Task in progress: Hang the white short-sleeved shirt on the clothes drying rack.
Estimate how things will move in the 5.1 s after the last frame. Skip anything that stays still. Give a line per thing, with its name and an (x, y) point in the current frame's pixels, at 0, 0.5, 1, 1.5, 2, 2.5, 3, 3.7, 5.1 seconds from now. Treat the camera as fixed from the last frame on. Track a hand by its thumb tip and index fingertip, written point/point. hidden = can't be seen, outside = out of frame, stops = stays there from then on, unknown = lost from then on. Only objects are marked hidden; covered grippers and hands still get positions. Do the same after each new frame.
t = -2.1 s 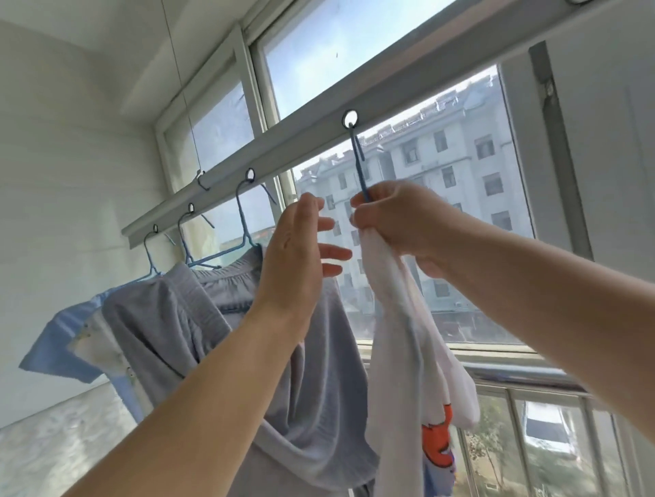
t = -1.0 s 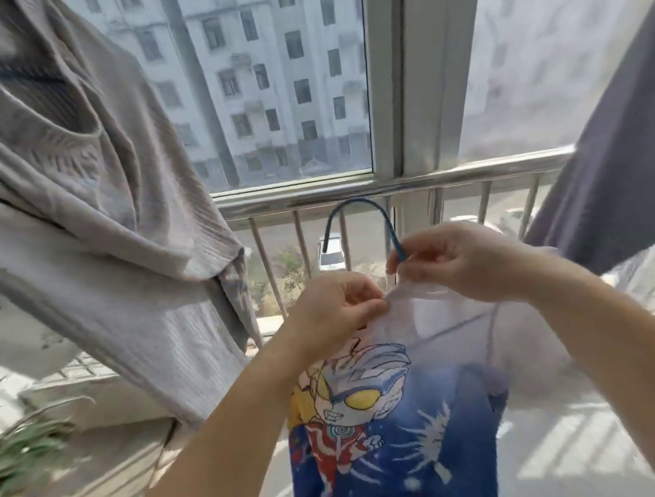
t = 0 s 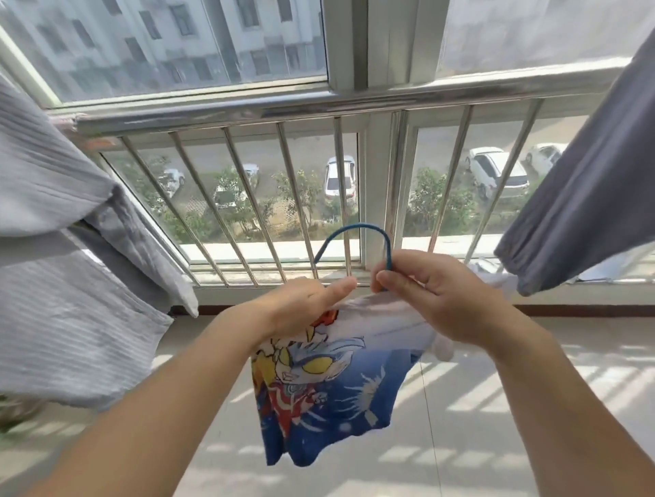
white Ultraman T-shirt on hanger: (343, 364) (389, 333) (392, 321) (387, 351) (385, 346) (368, 318) (348, 286) (379, 216) outside
left hand: (360, 279)/(343, 303) (360, 301)/(329, 308) (349, 295)/(339, 292) (354, 306)/(348, 301) (334, 285)/(338, 272) (308, 231)/(306, 242) (253, 179)/(263, 177) (266, 41)/outside unknown
right hand: (376, 274)/(372, 289) (412, 280)/(414, 290) (428, 269)/(429, 274) (414, 281)/(412, 286) (432, 259)/(416, 261) (455, 235)/(448, 210) (461, 150)/(455, 125) outside unknown

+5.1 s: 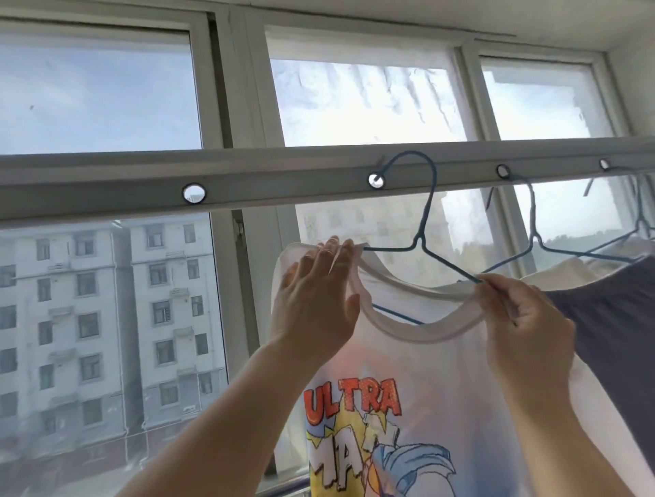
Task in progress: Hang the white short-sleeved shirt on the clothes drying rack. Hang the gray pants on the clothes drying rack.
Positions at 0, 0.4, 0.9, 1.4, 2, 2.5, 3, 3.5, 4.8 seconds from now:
white Ultraman T-shirt on hanger: (404, 430) (402, 455) (234, 414) stops
left hand: (363, 282)/(349, 223) (338, 313)/(326, 267) (122, 386)/(122, 323) unknown
right hand: (482, 281)/(474, 276) (446, 293)/(441, 281) (184, 364)/(179, 338) outside outside outside outside outside outside

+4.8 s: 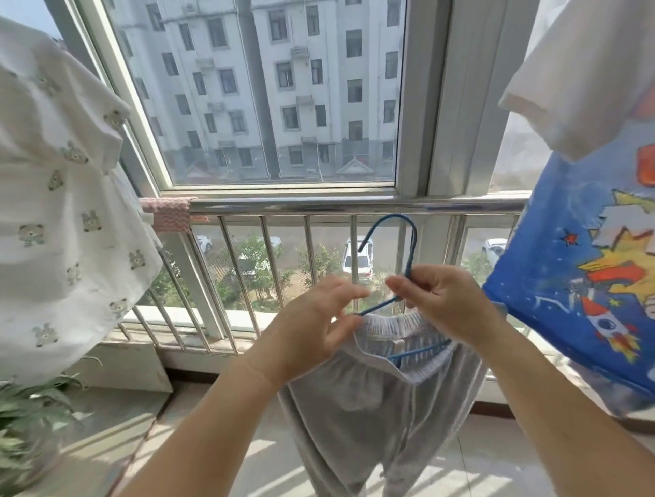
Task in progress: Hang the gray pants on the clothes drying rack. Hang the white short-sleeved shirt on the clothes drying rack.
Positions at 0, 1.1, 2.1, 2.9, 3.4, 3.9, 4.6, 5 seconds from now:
gray pants on hanger: (377, 410) (441, 291) (581, 116) (259, 286) stops
white bear-print T-shirt on hanger: (56, 220) (56, 220) (56, 220) (56, 220) (56, 220) outside (4, 195) (112, 379)
left hand: (366, 315)/(376, 292) (388, 74)/(386, 64) outside outside outside outside outside outside
right hand: (390, 281)/(396, 299) (534, 89)/(517, 57) outside outside outside outside outside (18, 273)/(17, 293)

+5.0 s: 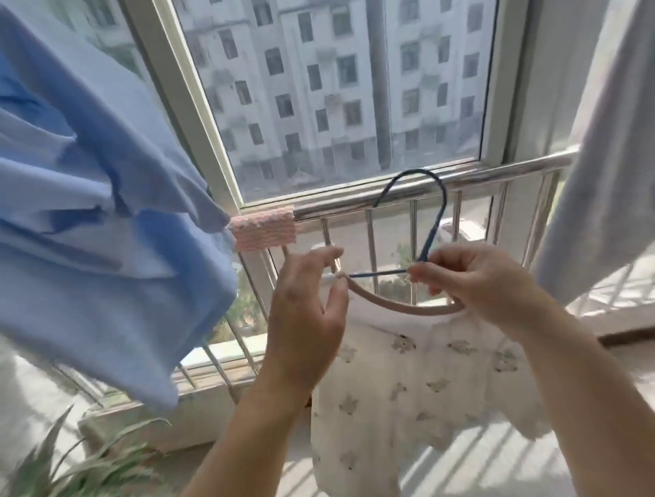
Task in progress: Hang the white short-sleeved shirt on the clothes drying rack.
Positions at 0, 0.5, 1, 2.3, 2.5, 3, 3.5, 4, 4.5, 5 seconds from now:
white bear-print T-shirt on hanger: (409, 384) (511, 452) (512, 430) (501, 416) (480, 398) (464, 351) (514, 319) (561, 228) (604, 127) (593, 104)
left hand: (346, 274)/(347, 246) (500, 359)/(513, 390) (480, 371)/(493, 370) (467, 334)/(473, 331) (444, 324)/(450, 323) (436, 290)/(436, 284) (472, 225)/(467, 203) (550, 105)/(578, 28) outside outside
right hand: (405, 268)/(418, 287) (513, 341)/(528, 365) (550, 327)/(564, 355) (573, 322)/(557, 309) (568, 311)/(556, 300) (548, 259)/(533, 244) (580, 197)/(554, 191) outside outside outside

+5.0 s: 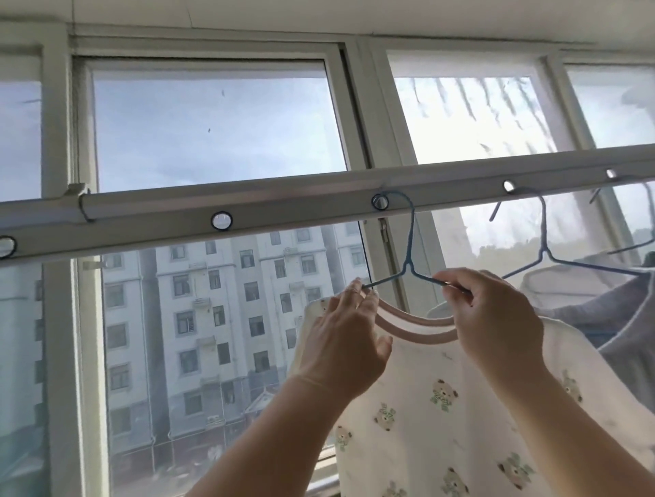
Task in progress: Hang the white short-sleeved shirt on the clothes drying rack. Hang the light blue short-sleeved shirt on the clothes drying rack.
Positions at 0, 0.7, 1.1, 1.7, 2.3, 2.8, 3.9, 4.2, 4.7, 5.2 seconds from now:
white bear-print T-shirt on hanger: (435, 441) (470, 444) stops
left hand: (392, 327)/(376, 276) (248, 374)/(249, 312) outside outside outside outside outside outside outside outside
right hand: (447, 285)/(433, 275) (257, 349)/(250, 324) outside outside outside outside outside outside outside outside

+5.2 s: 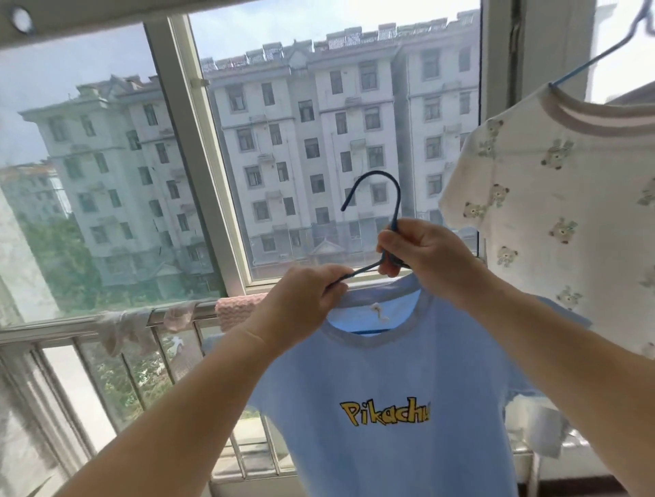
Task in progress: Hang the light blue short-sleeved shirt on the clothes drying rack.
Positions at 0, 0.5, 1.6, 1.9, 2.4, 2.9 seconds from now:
light blue Pikachu T-shirt on hanger: (389, 415) (322, 405) (311, 352) (364, 308) (430, 239) (427, 236)
left hand: (343, 280)/(355, 265) (284, 267)/(287, 274) (267, 217)/(276, 211) (305, 170)/(319, 155) (394, 81)/(395, 37) (370, 128)/(364, 80)
right hand: (379, 231)/(377, 249) (349, 229)/(345, 248) (344, 220)/(334, 205) (401, 162)/(384, 140) (503, 32)/(482, 12) (438, 91)/(434, 64)

